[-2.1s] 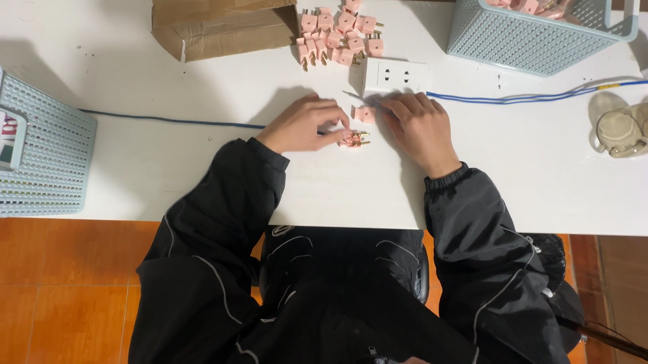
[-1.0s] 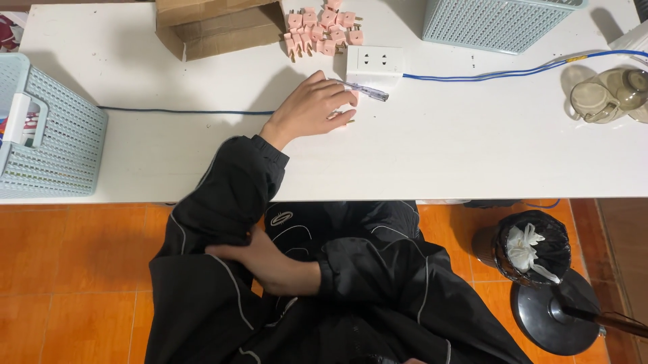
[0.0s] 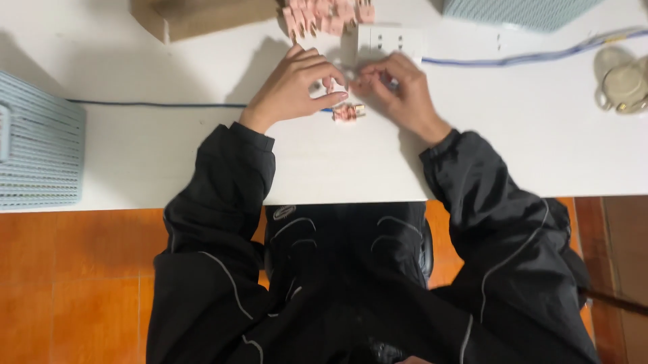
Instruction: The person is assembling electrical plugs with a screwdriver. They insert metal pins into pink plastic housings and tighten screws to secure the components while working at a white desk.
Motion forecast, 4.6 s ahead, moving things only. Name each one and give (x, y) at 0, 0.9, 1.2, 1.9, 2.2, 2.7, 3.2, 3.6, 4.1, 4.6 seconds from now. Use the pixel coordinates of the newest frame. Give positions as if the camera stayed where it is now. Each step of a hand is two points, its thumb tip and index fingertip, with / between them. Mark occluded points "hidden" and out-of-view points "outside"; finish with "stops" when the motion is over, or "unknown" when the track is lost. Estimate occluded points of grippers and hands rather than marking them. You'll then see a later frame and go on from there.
blue cable with stripped ends: (167, 105) (173, 92) (178, 103) (184, 111) (181, 110) (178, 105) (177, 104) (181, 103) (184, 106) (185, 107)
left hand: (342, 99)/(341, 86) (346, 122)/(340, 118) (346, 125)/(341, 122) (342, 127)/(340, 124) (344, 127)/(340, 124) (344, 125)/(339, 124) (343, 126)/(342, 122) (344, 128)/(345, 123) stops
right hand: (369, 76)/(364, 73) (349, 118)/(354, 110) (347, 123)/(349, 114) (346, 126)/(348, 117) (346, 127)/(350, 118) (348, 123)/(350, 117) (352, 123)/(356, 114) (355, 132)/(360, 126) stops

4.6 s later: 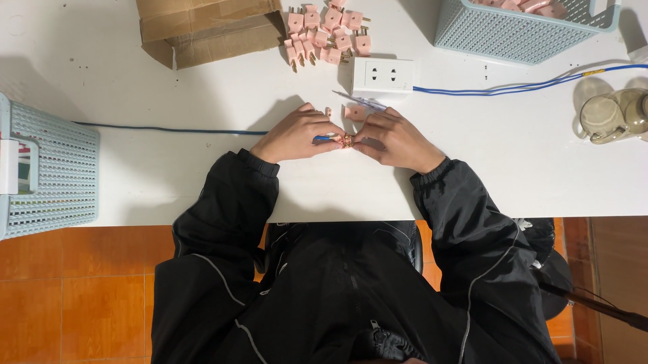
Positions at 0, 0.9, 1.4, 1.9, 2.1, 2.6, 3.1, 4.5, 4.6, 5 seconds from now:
blue cable with stripped ends: (177, 129) (188, 136) (185, 135) (182, 135) (181, 135) (178, 135) (189, 138) stops
left hand: (342, 146)/(340, 138) (344, 154)/(342, 144) (340, 144)/(341, 142) (340, 143)/(340, 140) (341, 145)/(344, 136) (336, 140)/(337, 126) (314, 128)/(325, 122) (345, 146)/(344, 142) stops
right hand: (354, 147)/(358, 142) (356, 149)/(358, 141) (351, 149)/(351, 135) (347, 145)/(353, 137) (354, 140)/(357, 134) (343, 150)/(344, 141) (353, 139)/(358, 134) (357, 127)/(360, 121) stops

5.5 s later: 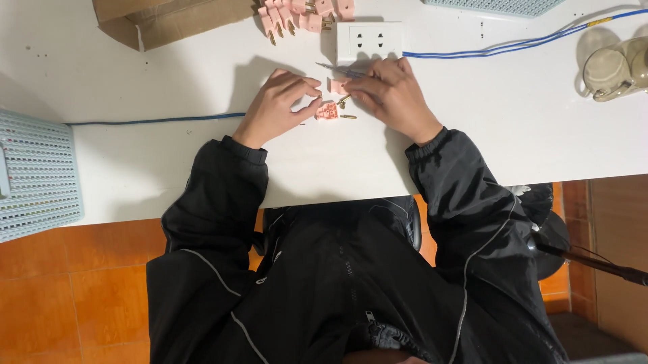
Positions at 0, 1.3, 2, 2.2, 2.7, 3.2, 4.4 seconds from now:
brass plug pin: (345, 98) (342, 87) (334, 86) (338, 84) (331, 92) (336, 95) (331, 107)
left hand: (320, 100)/(313, 100) (326, 101)/(331, 96) (325, 94)/(330, 87) (323, 94)/(330, 82) (325, 93)/(332, 82) (325, 100)/(333, 92) (329, 119)/(328, 103)
right hand: (351, 100)/(348, 87) (345, 86)/(346, 85) (341, 86)/(337, 82) (341, 86)/(336, 83) (336, 93)/(332, 89) (337, 96)/(336, 92) (338, 111)/(331, 102)

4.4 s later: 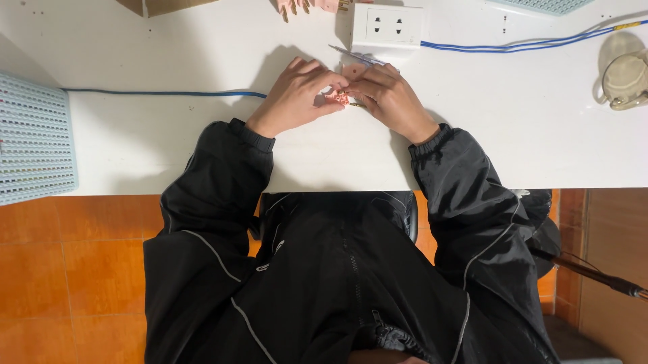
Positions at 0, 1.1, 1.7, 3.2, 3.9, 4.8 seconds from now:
brass plug pin: (357, 104) (357, 104) (357, 104) (360, 99) (357, 87) (346, 96)
left hand: (341, 104)/(342, 87) (343, 81)/(332, 84) (341, 94)/(336, 81) (354, 100)/(351, 97) (346, 90)/(349, 74) (341, 98)/(351, 82)
right hand: (352, 97)/(345, 87) (349, 91)/(346, 83) (350, 85)/(348, 80) (360, 103)/(369, 100) (369, 90)/(357, 81) (352, 98)/(344, 91)

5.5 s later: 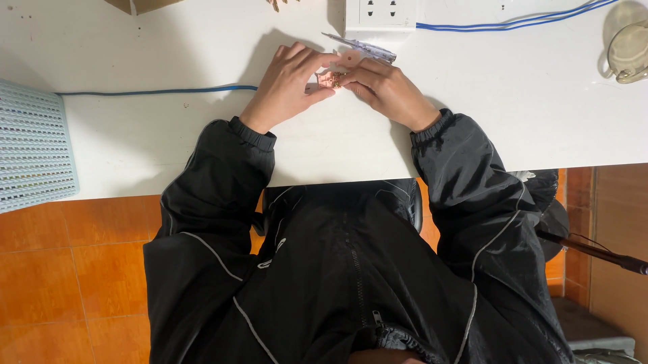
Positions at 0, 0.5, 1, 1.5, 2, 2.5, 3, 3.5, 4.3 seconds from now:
clear-handled screwdriver: (362, 47) (362, 47) (362, 47) (362, 50) (372, 14) (349, 60) (347, 65) (344, 70) (334, 73)
pink plug housing base: (329, 80) (325, 80) (328, 81) (329, 84) (336, 84) (338, 90) (336, 89) stops
brass plug pin: hidden (338, 75) (343, 78) (344, 79) (351, 76) (353, 84) hidden hidden hidden
brass plug pin: (339, 82) (337, 84) (341, 89) (343, 90) (352, 86) (353, 93) (352, 93) (352, 93) (350, 88)
small pink clamp bar: hidden (315, 60) (331, 72) (335, 83) (343, 83) (344, 89) (343, 88) (343, 87) hidden
left hand: (333, 90)/(337, 61) (314, 69)/(318, 48) (329, 84)/(334, 64) (335, 93)/(338, 78) (346, 91)/(341, 83) (349, 95)/(338, 89) (349, 94)/(335, 91) (348, 95)/(338, 89) (344, 92)/(334, 83)
right hand: (347, 88)/(340, 81) (345, 89)/(337, 79) (358, 75)/(350, 65) (374, 58)/(379, 47) (383, 19)/outside (369, 64)/(364, 28) (367, 68)/(360, 33) (367, 73)/(354, 41) (352, 72)/(339, 54)

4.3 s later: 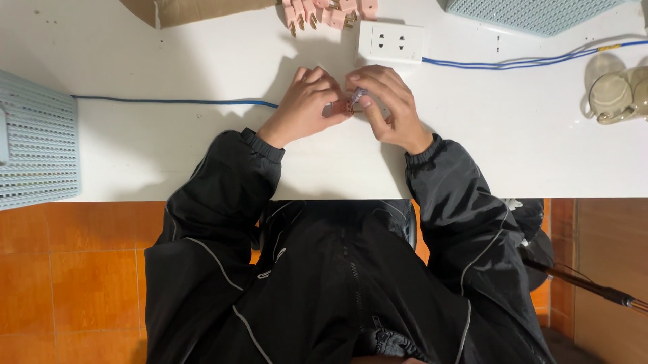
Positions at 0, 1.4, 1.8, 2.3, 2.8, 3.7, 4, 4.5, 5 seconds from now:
clear-handled screwdriver: (357, 99) (390, 80) (378, 91) (370, 101) (366, 105) (372, 99) (373, 89) (364, 88) (364, 84)
pink plug housing base: (341, 107) (343, 109) (343, 109) (343, 109) (342, 111) (344, 97) (328, 70) (297, 33) (300, 35)
pink plug cover: (356, 88) (356, 88) (357, 88) (348, 105) (345, 108) (345, 95) (328, 68) (297, 31) (300, 33)
brass plug pin: hidden (359, 107) (359, 107) hidden hidden (361, 97) (343, 70) (309, 19) (311, 19)
brass plug pin: (356, 111) (356, 116) (356, 116) hidden hidden (360, 100) (345, 75) (314, 26) (317, 29)
left hand: (350, 115)/(341, 105) (324, 124)/(319, 100) (315, 115)/(311, 101) (330, 116)/(326, 98) (330, 115)/(330, 101) (343, 102)/(348, 87) (327, 78)/(325, 62) (295, 38)/(289, 17) (297, 39)/(293, 20)
right hand: (363, 98)/(351, 81) (376, 81)/(372, 69) (360, 95)/(365, 77) (350, 114)/(359, 95) (348, 115)/(352, 99) (350, 105)/(354, 90) (351, 87)/(354, 66) (323, 90)/(319, 85) (319, 95)/(317, 88)

